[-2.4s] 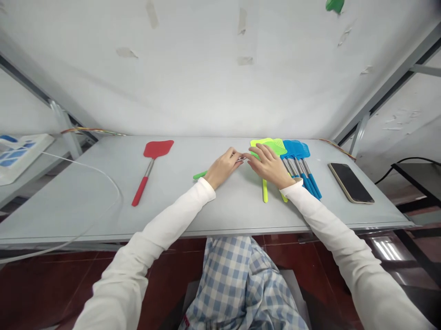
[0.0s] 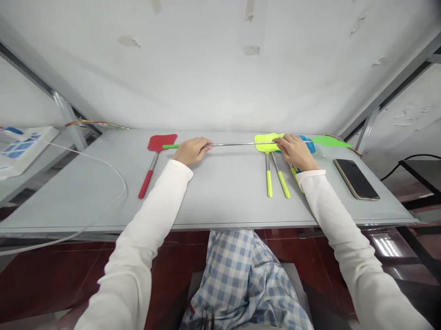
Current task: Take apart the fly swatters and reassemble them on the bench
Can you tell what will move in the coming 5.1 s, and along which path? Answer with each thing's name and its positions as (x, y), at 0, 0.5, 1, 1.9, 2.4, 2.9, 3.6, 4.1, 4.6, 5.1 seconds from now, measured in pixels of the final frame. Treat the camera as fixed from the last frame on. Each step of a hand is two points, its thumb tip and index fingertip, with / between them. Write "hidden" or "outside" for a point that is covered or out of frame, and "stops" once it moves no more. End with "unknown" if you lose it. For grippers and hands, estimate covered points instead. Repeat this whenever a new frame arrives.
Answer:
green fly swatter: (256, 144) (266, 153) (265, 164) (256, 149) (250, 155) (245, 148) (238, 148) (246, 154) (244, 145) (264, 155)
left hand: (210, 146)/(211, 146) (214, 153)/(217, 153) (237, 165)/(237, 164) (222, 154)/(217, 155) (233, 158)/(228, 158) (224, 153)/(219, 153) (230, 152)/(224, 152) (239, 157)/(238, 153) (226, 151)/(221, 153) (240, 157)/(234, 157)
right hand: (277, 145)/(275, 146) (272, 153)/(275, 156) (250, 165)/(253, 164) (265, 150)/(267, 153) (251, 156)/(255, 157) (272, 150)/(267, 150) (252, 156)/(249, 143) (252, 156)/(253, 155) (267, 145)/(266, 145) (244, 157)/(248, 156)

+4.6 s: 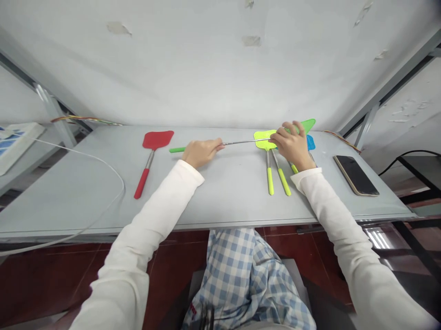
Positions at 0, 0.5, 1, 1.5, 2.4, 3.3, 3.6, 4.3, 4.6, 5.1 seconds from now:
green fly swatter: (244, 142) (265, 152) (259, 147) (247, 141) (263, 140) (263, 141) (256, 147) (240, 144) (235, 151) (231, 152)
left hand: (226, 148)/(220, 150) (241, 154)/(234, 154) (224, 148)/(218, 150) (185, 134)/(177, 145) (202, 142)/(194, 146) (220, 148)/(213, 150) (227, 152)/(220, 153) (225, 150)/(217, 152) (234, 156)/(226, 156) (232, 152)/(227, 157)
right hand: (268, 142)/(267, 142) (245, 155)/(249, 153) (257, 147)/(261, 143) (277, 138)/(284, 141) (286, 143)/(289, 144) (285, 140)/(281, 143) (257, 147)/(256, 149) (273, 141)/(275, 145) (259, 147)/(256, 155) (262, 152)/(245, 148)

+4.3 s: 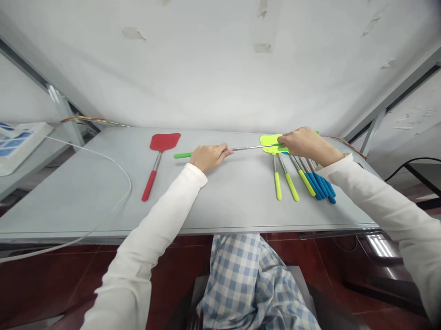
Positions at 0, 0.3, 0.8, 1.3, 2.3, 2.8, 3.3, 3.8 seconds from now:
green fly swatter: (248, 148) (244, 155) (241, 156) (258, 161) (266, 165) stops
red fly swatter: (157, 162) (157, 162) (157, 162) (157, 162) (156, 162) (244, 157) (249, 154) (249, 151)
left hand: (233, 153)/(224, 155) (242, 160)/(234, 160) (241, 155)/(234, 160) (260, 164)/(255, 154) (159, 161)/(153, 154) (238, 161)/(243, 156) (241, 157)/(238, 155) (238, 154)/(235, 156)
right hand: (281, 145)/(282, 149) (267, 152)/(264, 159) (271, 157)/(254, 152) (276, 171)/(274, 168) (269, 169)/(266, 168) (253, 159)/(242, 151) (258, 154)/(254, 154) (259, 153)/(254, 152)

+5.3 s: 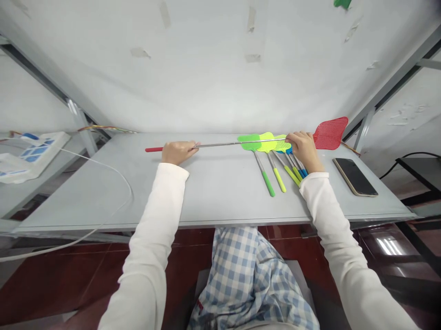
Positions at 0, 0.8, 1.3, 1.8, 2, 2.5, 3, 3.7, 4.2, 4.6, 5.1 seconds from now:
red fly swatter: (247, 143) (266, 148) (255, 149) (264, 153) (259, 152) (250, 155) (248, 151) (250, 156) (250, 163) (241, 156) (242, 157)
left hand: (195, 145)/(188, 154) (211, 148)/(204, 155) (207, 147)/(204, 154) (232, 157)/(229, 157) (227, 156)/(227, 155) (231, 157)/(229, 157) (231, 155)/(230, 155) (227, 155)/(222, 158) (241, 161)/(236, 163) (239, 158)/(228, 159) (244, 162)/(243, 160)
right hand: (288, 139)/(285, 143) (265, 149)/(266, 153) (274, 147)/(276, 153) (256, 155)/(258, 158) (255, 155)/(257, 153) (258, 153)/(261, 156) (256, 152)/(256, 151) (268, 153)/(267, 160) (256, 160)/(257, 166) (251, 158)/(251, 154) (250, 158)/(250, 159)

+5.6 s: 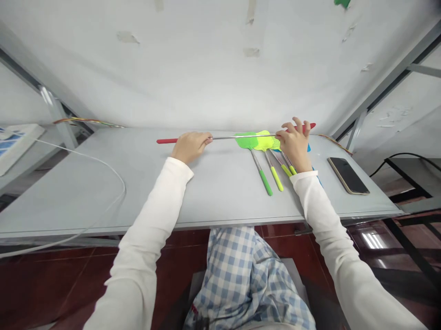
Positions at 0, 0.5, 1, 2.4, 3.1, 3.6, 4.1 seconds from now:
red fly swatter: (238, 138) (245, 146) (249, 138) (271, 148) (238, 146) (240, 148) (239, 159)
left hand: (208, 139)/(209, 140) (222, 153)/(215, 152) (194, 145)/(196, 143) (225, 152)/(222, 150) (213, 146)/(208, 149) (219, 148)/(213, 150) (238, 160)/(234, 159)
right hand: (279, 135)/(276, 137) (254, 145)/(254, 147) (284, 135)/(281, 138) (259, 148)/(258, 154) (272, 145)/(273, 144) (269, 146)/(263, 151) (245, 158)/(240, 162)

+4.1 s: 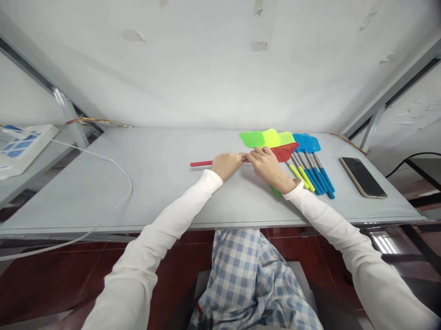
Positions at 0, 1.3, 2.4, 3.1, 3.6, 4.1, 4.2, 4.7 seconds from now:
green fly swatter: (263, 161) (263, 161) (263, 161) (227, 164) (159, 164) (144, 160) (146, 158) (131, 156)
red fly swatter: (245, 159) (249, 153) (253, 163) (214, 164) (146, 161) (125, 164) (127, 163) (118, 159)
bunch of yellow and blue fly swatters: (298, 161) (298, 161) (298, 160) (246, 159) (180, 161) (173, 159) (173, 158) (161, 155)
left hand: (245, 160)/(240, 159) (233, 164)/(225, 167) (267, 175)/(256, 161) (230, 175)/(230, 167) (165, 168)/(166, 155) (198, 173)/(181, 153) (189, 172)/(164, 155) (172, 170)/(148, 157)
right hand: (252, 158)/(247, 162) (270, 143)/(266, 148) (316, 167)/(320, 164) (250, 163)/(254, 163) (188, 166)/(190, 171) (235, 166)/(229, 168) (244, 164)/(238, 165) (253, 165)/(249, 166)

